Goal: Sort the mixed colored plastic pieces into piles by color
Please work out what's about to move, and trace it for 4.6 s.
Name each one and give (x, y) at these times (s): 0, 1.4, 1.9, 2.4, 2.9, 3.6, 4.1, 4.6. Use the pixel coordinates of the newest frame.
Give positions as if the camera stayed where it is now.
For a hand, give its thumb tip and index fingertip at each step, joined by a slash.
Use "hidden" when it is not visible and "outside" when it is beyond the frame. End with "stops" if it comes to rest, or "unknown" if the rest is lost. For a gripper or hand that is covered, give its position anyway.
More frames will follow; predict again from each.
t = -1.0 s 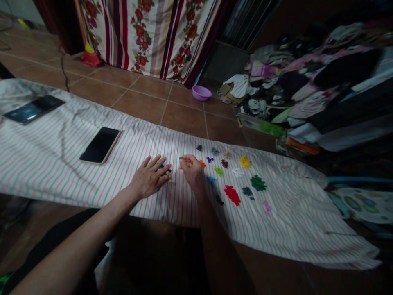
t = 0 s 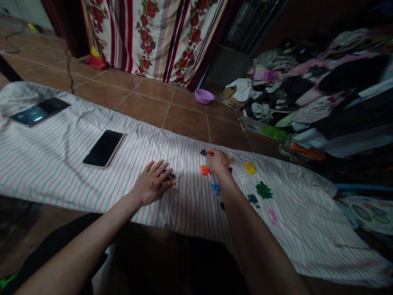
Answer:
pile of mixed colored plastic pieces: (171, 176) (161, 180) (162, 179) (168, 178) stops
left hand: (170, 182)/(172, 171) (150, 189)/(153, 169) (163, 186)/(162, 166) (164, 174)/(165, 165) (156, 176)/(158, 168) (156, 177)/(159, 170) (158, 181)/(159, 170) (163, 185)/(164, 168)
right hand: (210, 155)/(206, 153) (177, 180)/(171, 180) (175, 180)/(170, 178) (176, 170)/(170, 167) (174, 170)/(169, 170) (175, 171)/(172, 171) (172, 170)/(169, 170) (178, 166)/(179, 166)

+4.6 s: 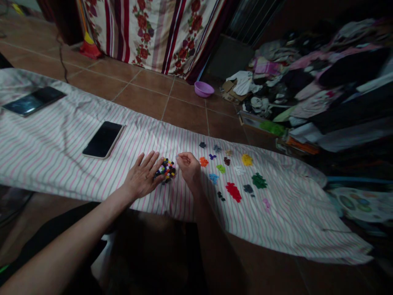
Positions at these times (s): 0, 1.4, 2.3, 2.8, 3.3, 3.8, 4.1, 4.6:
pile of mixed colored plastic pieces: (166, 170) (169, 167) (161, 166) (156, 168) (163, 167) stops
small blue plastic piece: (179, 155) (214, 176) hidden hidden hidden hidden hidden hidden
left hand: (163, 176)/(164, 159) (167, 170)/(168, 158) (158, 189)/(165, 173) (149, 180)/(157, 167) (149, 174)/(157, 163) (150, 173)/(157, 163) (152, 173)/(159, 165) (156, 171)/(161, 168)
right hand: (178, 157)/(179, 157) (217, 176)/(214, 176) (175, 170)/(171, 169) (166, 167)/(163, 166) (165, 175)/(161, 174) (161, 175)/(159, 173) (163, 170)/(160, 170) (166, 167)/(162, 168)

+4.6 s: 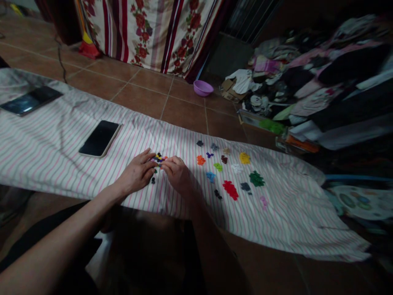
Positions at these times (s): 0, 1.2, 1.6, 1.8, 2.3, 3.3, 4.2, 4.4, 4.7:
small dark gray plastic piece: hidden (176, 156) (184, 152) (192, 149) (203, 146) hidden hidden hidden hidden
left hand: (153, 169)/(158, 166) (155, 163)/(158, 159) (155, 164)/(159, 159) (155, 164)/(159, 160) (155, 164)/(159, 159) (152, 184)/(151, 161) (144, 171)/(152, 159) stops
right hand: (163, 165)/(158, 166) (179, 159)/(176, 157) (186, 155)/(184, 152) (195, 152)/(193, 149) (209, 149)/(205, 147) (202, 154)/(199, 151) (154, 181)/(154, 179) stops

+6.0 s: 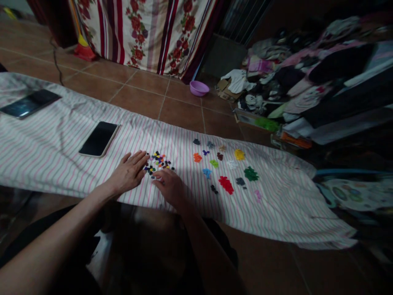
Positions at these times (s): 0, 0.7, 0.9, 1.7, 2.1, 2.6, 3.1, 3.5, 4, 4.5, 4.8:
small dark gray plastic piece: (152, 177) (153, 176) (153, 176) (161, 169) (172, 165) (199, 150) (201, 146) (199, 144) (200, 143) hidden hidden
right hand: (153, 181)/(151, 176) (153, 179)/(152, 178) (154, 178)/(153, 178) (163, 174)/(161, 172) (174, 167)/(173, 166) (200, 151)/(199, 150) (204, 147)/(202, 146) (201, 146)/(200, 145) (203, 145)/(201, 145) (163, 170)/(160, 169) (153, 175)/(152, 174)

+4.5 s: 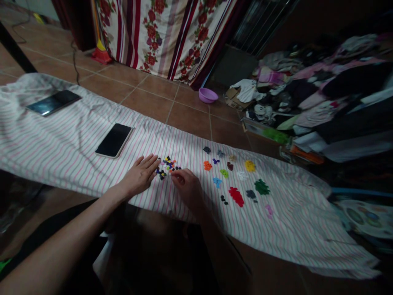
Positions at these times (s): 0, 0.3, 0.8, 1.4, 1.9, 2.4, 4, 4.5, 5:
small dark gray plastic piece: hidden hidden hidden (162, 173) (161, 175) (175, 171) (211, 155) (211, 153) (210, 151)
left hand: (154, 173)/(160, 162) (152, 170)/(158, 163) (154, 171)/(159, 166) (156, 171)/(158, 170) (156, 169)/(158, 170) (158, 168)/(159, 169) stops
right hand: (174, 176)/(171, 175) (163, 180)/(162, 179) (166, 178)/(163, 175) (165, 178)/(162, 175) (162, 178)/(161, 179) (177, 169)/(175, 172) (213, 158)/(211, 155) (216, 157)/(212, 154) (214, 154)/(211, 152)

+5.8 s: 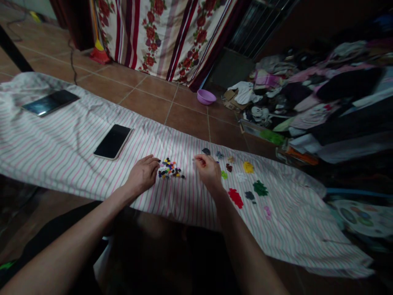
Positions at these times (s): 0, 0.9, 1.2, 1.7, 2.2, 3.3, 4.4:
left hand: (156, 167)/(160, 169) (149, 170)/(159, 164) (150, 168)/(159, 165) (150, 167)/(159, 161) (153, 166)/(160, 164) stops
right hand: (198, 161)/(193, 158) (182, 169)/(176, 166) (177, 165)/(172, 163) (168, 163)/(164, 160) (167, 165)/(164, 165) (180, 161)/(175, 159) (191, 160)/(189, 158)

